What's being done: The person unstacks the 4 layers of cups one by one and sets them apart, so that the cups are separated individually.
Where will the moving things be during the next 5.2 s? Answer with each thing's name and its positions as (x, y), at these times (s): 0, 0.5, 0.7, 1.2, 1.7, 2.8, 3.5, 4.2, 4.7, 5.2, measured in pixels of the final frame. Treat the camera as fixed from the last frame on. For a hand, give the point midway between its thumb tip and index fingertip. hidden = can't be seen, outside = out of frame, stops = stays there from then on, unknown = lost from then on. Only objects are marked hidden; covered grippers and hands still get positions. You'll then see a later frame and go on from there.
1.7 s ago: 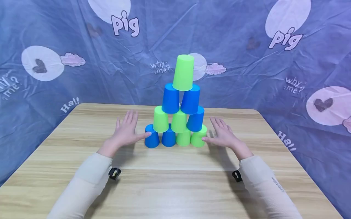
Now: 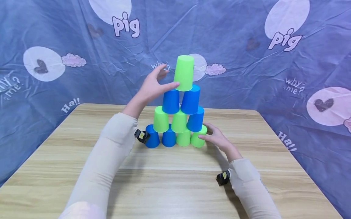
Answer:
green plastic cup: (184, 74) (184, 74) (184, 73) (184, 73) (184, 73) (160, 61) (128, 80) (114, 104) (107, 110) (107, 111)
left hand: (175, 72) (181, 68) (185, 68) (187, 66) (187, 67) (163, 57) (129, 77) (113, 101) (108, 108) (106, 109)

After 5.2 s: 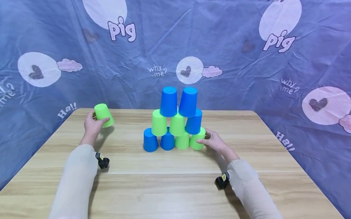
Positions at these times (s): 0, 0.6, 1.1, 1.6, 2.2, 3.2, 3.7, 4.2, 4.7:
left hand: (103, 113) (106, 116) (105, 117) (104, 119) (104, 119) (103, 116) (110, 102) (140, 97) (162, 96)

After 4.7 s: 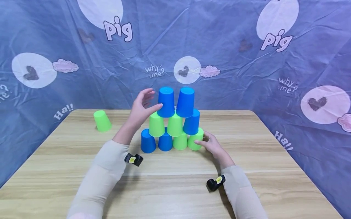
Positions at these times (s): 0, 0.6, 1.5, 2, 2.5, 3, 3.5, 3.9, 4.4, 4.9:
blue plastic cup: (166, 102) (166, 102) (166, 102) (165, 102) (150, 97) (129, 104) (117, 118) (105, 128) (91, 131) (80, 132)
left hand: (159, 96) (167, 93) (168, 96) (167, 95) (150, 91) (128, 98) (115, 112) (102, 122) (86, 125) (74, 127)

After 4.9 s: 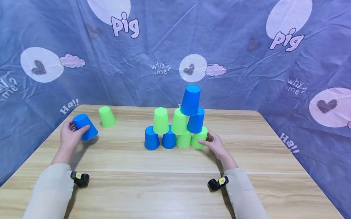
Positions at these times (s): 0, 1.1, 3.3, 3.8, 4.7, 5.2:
left hand: (80, 121) (82, 117) (78, 117) (76, 117) (74, 119) (92, 115)

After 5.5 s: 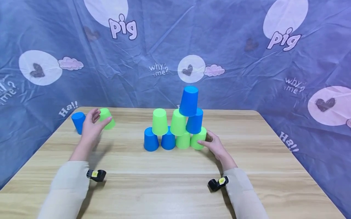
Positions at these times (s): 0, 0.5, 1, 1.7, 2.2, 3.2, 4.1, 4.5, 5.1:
blue plastic cup: (189, 101) (189, 101) (189, 101) (189, 101) (189, 101) (190, 101) (175, 88) (158, 84) (140, 95)
left hand: (104, 112) (122, 106) (140, 97) (170, 90) (186, 90) (194, 94) (179, 80) (160, 77) (140, 88)

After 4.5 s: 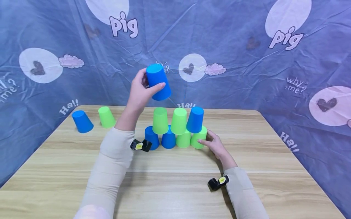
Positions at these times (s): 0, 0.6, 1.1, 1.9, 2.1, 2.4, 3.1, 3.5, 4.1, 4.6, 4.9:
blue plastic cup: (159, 82) (140, 93) (132, 105) (131, 112) (131, 113) (129, 115) (129, 117) stops
left hand: (160, 75) (140, 85) (132, 100) (132, 107) (131, 108) (131, 110) (129, 113) (129, 113) (127, 113) stops

